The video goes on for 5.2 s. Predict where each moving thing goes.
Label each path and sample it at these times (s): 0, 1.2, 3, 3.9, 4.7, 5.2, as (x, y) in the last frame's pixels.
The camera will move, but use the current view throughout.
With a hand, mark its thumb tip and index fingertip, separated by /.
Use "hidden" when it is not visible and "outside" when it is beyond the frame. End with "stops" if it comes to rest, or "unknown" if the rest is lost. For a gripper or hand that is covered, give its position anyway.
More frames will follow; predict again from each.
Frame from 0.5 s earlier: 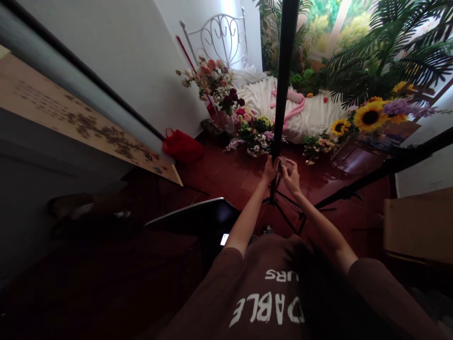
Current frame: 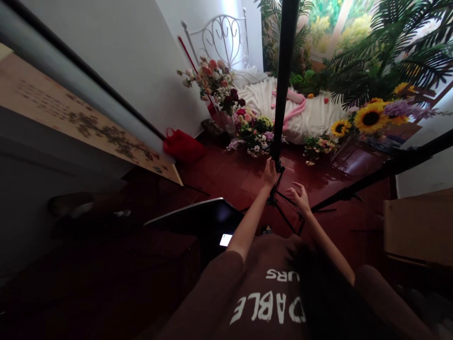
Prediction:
left hand: (273, 162)/(275, 158) (355, 193)/(354, 188) (355, 193)/(358, 182) (355, 193)/(352, 186) (354, 193)/(352, 184) (352, 194)/(350, 187)
right hand: (289, 186)/(291, 181) (360, 199)/(364, 192) (349, 175)/(370, 162) (360, 208)/(366, 196) (358, 202)/(367, 190) (359, 201)/(364, 193)

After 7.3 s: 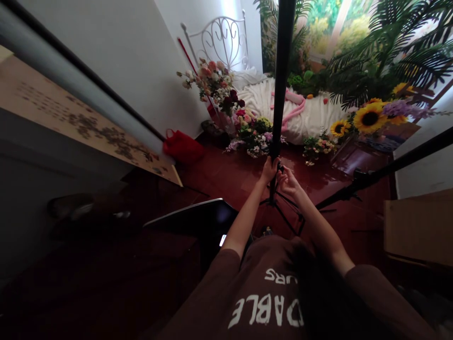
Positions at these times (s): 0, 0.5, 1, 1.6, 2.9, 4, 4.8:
black light stand: (276, 137) (277, 137) (277, 136) (278, 123) (277, 127) stops
left hand: (278, 157)/(276, 159) (278, 159)/(277, 159) (278, 160)/(278, 157) (277, 160)/(277, 156) (278, 158)/(277, 157) (278, 159)/(277, 155) (274, 180)/(271, 177)
right hand: (281, 167)/(279, 172) (279, 167)/(285, 162) (268, 155)/(271, 150) (264, 132)/(269, 127) (280, 173)/(282, 167) (282, 165)/(284, 163) (305, 197)/(304, 198)

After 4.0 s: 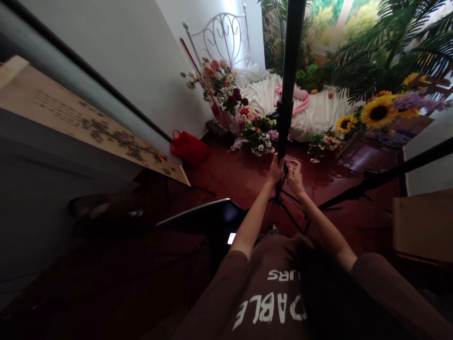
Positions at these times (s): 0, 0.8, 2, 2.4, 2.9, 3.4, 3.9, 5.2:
black light stand: (391, 174) (391, 174) (418, 164) (418, 165) (429, 162) (434, 158) (429, 161) (413, 164)
left hand: (284, 158)/(283, 154) (280, 179)/(277, 176) (362, 193)/(360, 186) (360, 193)/(360, 185) (361, 194)/(361, 184) stops
right hand: (289, 165)/(290, 162) (312, 197)/(311, 197) (368, 197)/(370, 197) (363, 191)/(367, 186) (381, 180)/(380, 177) (395, 173)/(395, 167) (387, 197)/(382, 190) (367, 196)/(368, 193)

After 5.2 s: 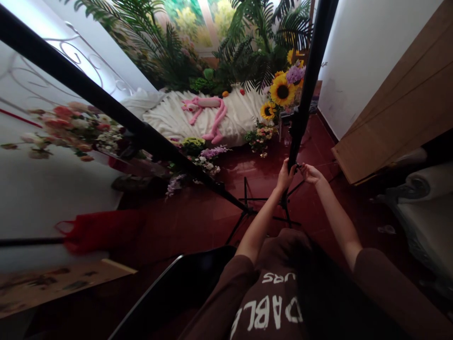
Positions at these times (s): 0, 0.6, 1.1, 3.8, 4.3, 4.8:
black light stand: (170, 154) (170, 154) (172, 152) (176, 166) (177, 165) hidden
left hand: (295, 165)/(292, 160) (232, 193)/(229, 194) (205, 180)/(211, 177) (206, 179)/(207, 175) (206, 179)/(207, 174) unknown
right hand: (301, 165)/(300, 162) (300, 183)/(299, 179) (276, 189)/(273, 187) (216, 189)/(206, 186) (218, 188)/(217, 177) (245, 194)/(247, 193)

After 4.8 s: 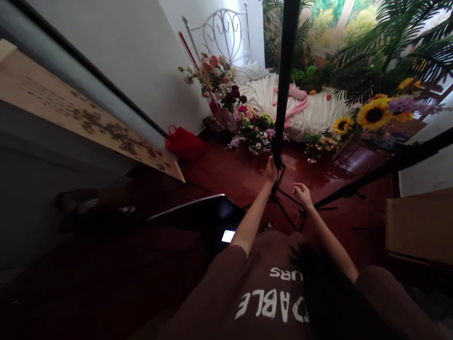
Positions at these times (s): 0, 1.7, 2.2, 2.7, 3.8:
black light stand: (400, 161) (398, 160) (396, 161) (390, 170) (384, 170)
right hand: (294, 185)/(295, 185) (359, 196)/(361, 193) unknown

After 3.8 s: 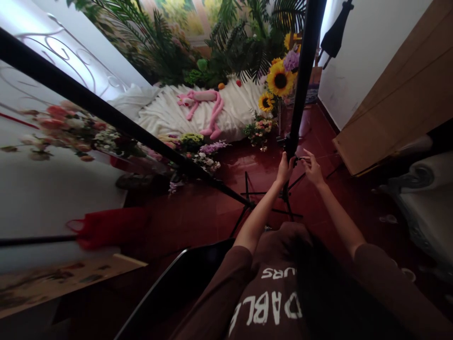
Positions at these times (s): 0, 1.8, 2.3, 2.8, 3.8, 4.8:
black light stand: (190, 168) (190, 168) (178, 165) (165, 160) (166, 153) (117, 158)
left hand: (294, 156)/(291, 151) (202, 185)/(204, 184) unknown
right hand: (302, 160)/(303, 150) (286, 177)/(286, 175) (239, 182)/(237, 186) (215, 180)/(217, 183) (192, 176)/(194, 173) (182, 175)/(186, 162)

